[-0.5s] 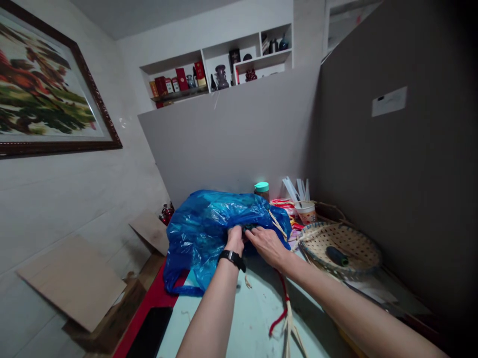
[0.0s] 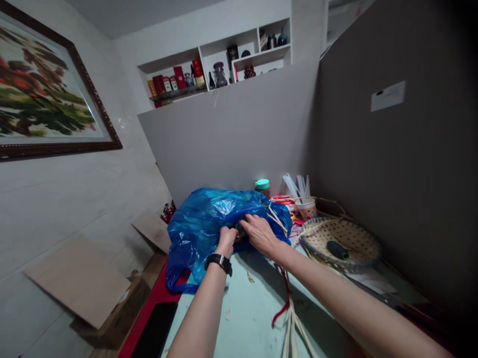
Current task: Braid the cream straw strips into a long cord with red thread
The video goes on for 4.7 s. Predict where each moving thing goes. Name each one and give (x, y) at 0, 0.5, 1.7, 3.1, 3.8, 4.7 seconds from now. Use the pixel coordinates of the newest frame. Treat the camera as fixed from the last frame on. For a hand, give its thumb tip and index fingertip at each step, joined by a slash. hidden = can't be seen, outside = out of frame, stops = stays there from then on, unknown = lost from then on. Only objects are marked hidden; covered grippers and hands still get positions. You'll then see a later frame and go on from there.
blue plastic bag: (213, 222) (214, 223) (217, 220) (223, 232) stops
cream corn husk piece: hidden hidden (243, 251) (304, 259) (314, 264) (318, 268)
right hand: (248, 229)/(241, 227) (248, 227)/(239, 219) (257, 225)/(247, 219) (306, 277)/(303, 270) (329, 267)/(328, 273) (325, 269)/(318, 261)

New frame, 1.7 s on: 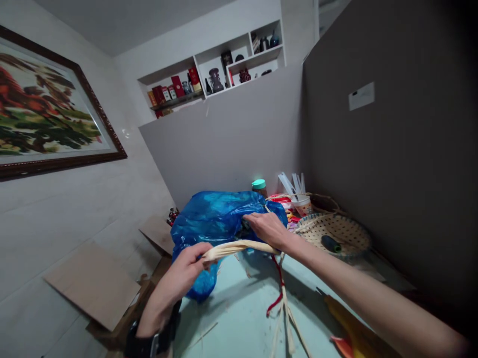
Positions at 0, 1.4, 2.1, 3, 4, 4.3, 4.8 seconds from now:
blue plastic bag: (215, 221) (224, 233) stops
cream corn husk piece: (233, 247) (291, 252) (300, 256) (302, 259) (304, 256) (313, 262) (314, 260)
left hand: (220, 260)/(221, 263) (307, 253)/(296, 246) (304, 255)/(302, 251) (310, 252)/(309, 253) (297, 251)/(292, 247) (301, 254)/(295, 238) (309, 263)/(305, 257)
right hand: (252, 223)/(243, 218) (293, 268)/(291, 263) (313, 258)/(312, 263) (308, 260)/(303, 253) (315, 255)/(313, 249) (308, 258)/(300, 251) (312, 258)/(303, 250)

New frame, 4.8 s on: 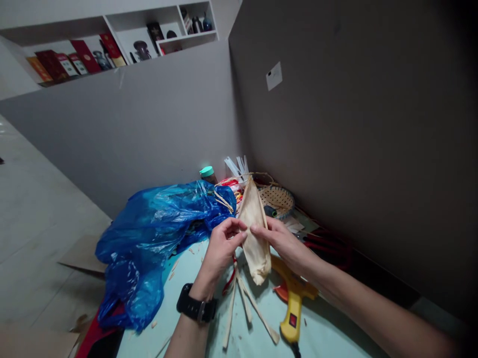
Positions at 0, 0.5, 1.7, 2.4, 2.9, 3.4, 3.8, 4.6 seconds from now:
cream corn husk piece: (254, 230) (252, 231) (244, 232) (282, 210) (261, 237) (255, 242) (256, 246) (251, 227)
bunch of cream husk strips: hidden hidden hidden (163, 217) (229, 227) (229, 227) (235, 229) (219, 230)
left hand: (250, 233)/(247, 229) (249, 236)/(244, 229) (238, 229)/(233, 222) (175, 215)/(176, 219) (257, 230)/(247, 234) (253, 234)/(246, 238) (254, 236)/(247, 240) (234, 223)/(233, 225)
right hand: (251, 228)/(245, 224) (247, 235)/(243, 225) (246, 235)/(240, 226) (275, 200)/(275, 204) (253, 224)/(254, 223) (253, 233)/(245, 229) (252, 237)/(246, 231) (257, 225)/(259, 232)

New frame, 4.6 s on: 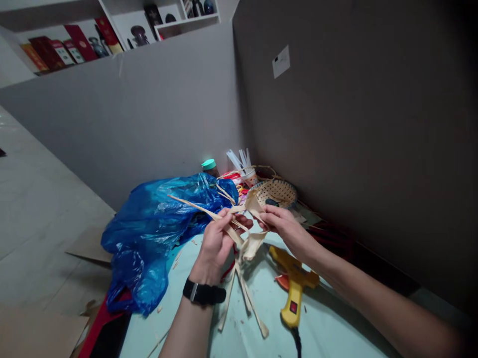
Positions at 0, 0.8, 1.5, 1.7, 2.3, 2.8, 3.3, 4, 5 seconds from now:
cream corn husk piece: (254, 219) (259, 224) (256, 239) (254, 240) (256, 241) (256, 219) (297, 218) (261, 230) (260, 239)
bunch of cream husk strips: (223, 222) (230, 224) (233, 225) (235, 223) (237, 224) (210, 216) (214, 220) (236, 224) (239, 220)
left hand: (237, 214)/(236, 216) (252, 217)/(249, 215) (257, 225)/(246, 231) (258, 227)/(251, 231) (257, 229)/(258, 226) (220, 217)/(215, 217) (223, 219)/(223, 214) (265, 220)/(253, 219) (256, 225)/(256, 221)
right hand: (259, 217)/(262, 223) (257, 214)/(257, 217) (254, 223)/(256, 219) (252, 227)/(254, 222) (252, 225)/(256, 219) (265, 225)/(264, 222) (278, 191)/(277, 195) (257, 216)/(257, 216) (259, 223)/(256, 218)

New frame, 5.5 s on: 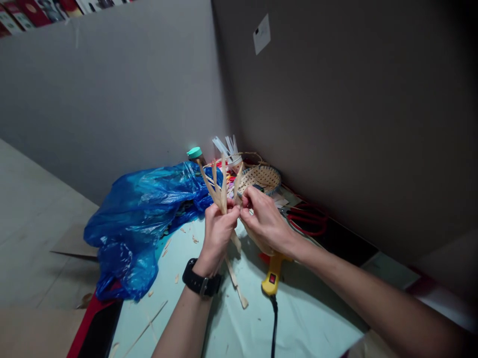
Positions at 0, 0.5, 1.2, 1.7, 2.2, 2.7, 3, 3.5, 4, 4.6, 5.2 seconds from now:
braided straw cord with red thread: (228, 263) (228, 263) (228, 263) (228, 263) (228, 263) (219, 245) (220, 249) (219, 239) (219, 238) stops
cream corn husk piece: (242, 209) (243, 197) (233, 219) (272, 181) (290, 193) (229, 239) (228, 250) (236, 236) (235, 236) (241, 230) (240, 233)
bunch of cream husk strips: (222, 205) (208, 201) (208, 202) (251, 211) (274, 211) (278, 211) stops
left hand: (244, 206)/(242, 205) (228, 202)/(220, 199) (229, 198)/(216, 199) (272, 204)/(262, 206) (267, 210)/(268, 207) (218, 241)/(220, 242) (220, 252)/(224, 252) (222, 239)/(223, 247) (224, 241)/(224, 245) (226, 237)/(225, 243) (228, 241)/(227, 244)
right hand: (244, 209)/(248, 209) (251, 193)/(259, 187) (343, 223)/(326, 221) (257, 164)/(254, 176) (265, 173)/(259, 174) (227, 246)/(237, 251) (231, 258)/(237, 259) (231, 249)/(236, 251) (233, 244)/(236, 254) (235, 239)/(241, 250) (235, 241)/(244, 249)

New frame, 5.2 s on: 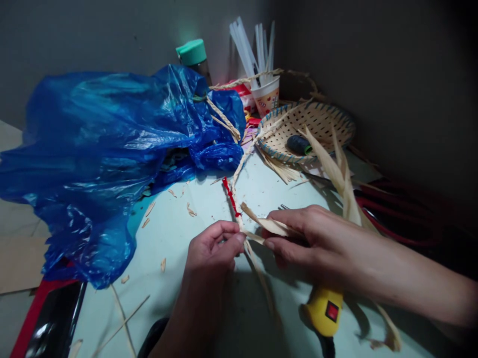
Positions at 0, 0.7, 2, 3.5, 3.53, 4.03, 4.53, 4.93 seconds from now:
braided straw cord with red thread: (241, 228) (240, 239) (243, 249) (255, 239) (255, 240) (246, 252) stops
cream corn husk piece: (276, 227) (255, 257) (245, 246) (162, 327) (167, 334) outside stops
left hand: (250, 233)/(244, 234) (250, 242)/(243, 236) (248, 247)/(250, 256) (177, 231)/(174, 211) (183, 231)/(182, 212) (245, 258)/(244, 276) (279, 294)/(286, 300) (244, 248)/(235, 238)
right hand: (267, 241)/(285, 259) (263, 267)/(249, 256) (247, 252)/(248, 261) (255, 237)/(255, 255) (255, 237)/(254, 254) (248, 249)/(266, 270) (248, 261)/(248, 276) (247, 261)/(245, 292)

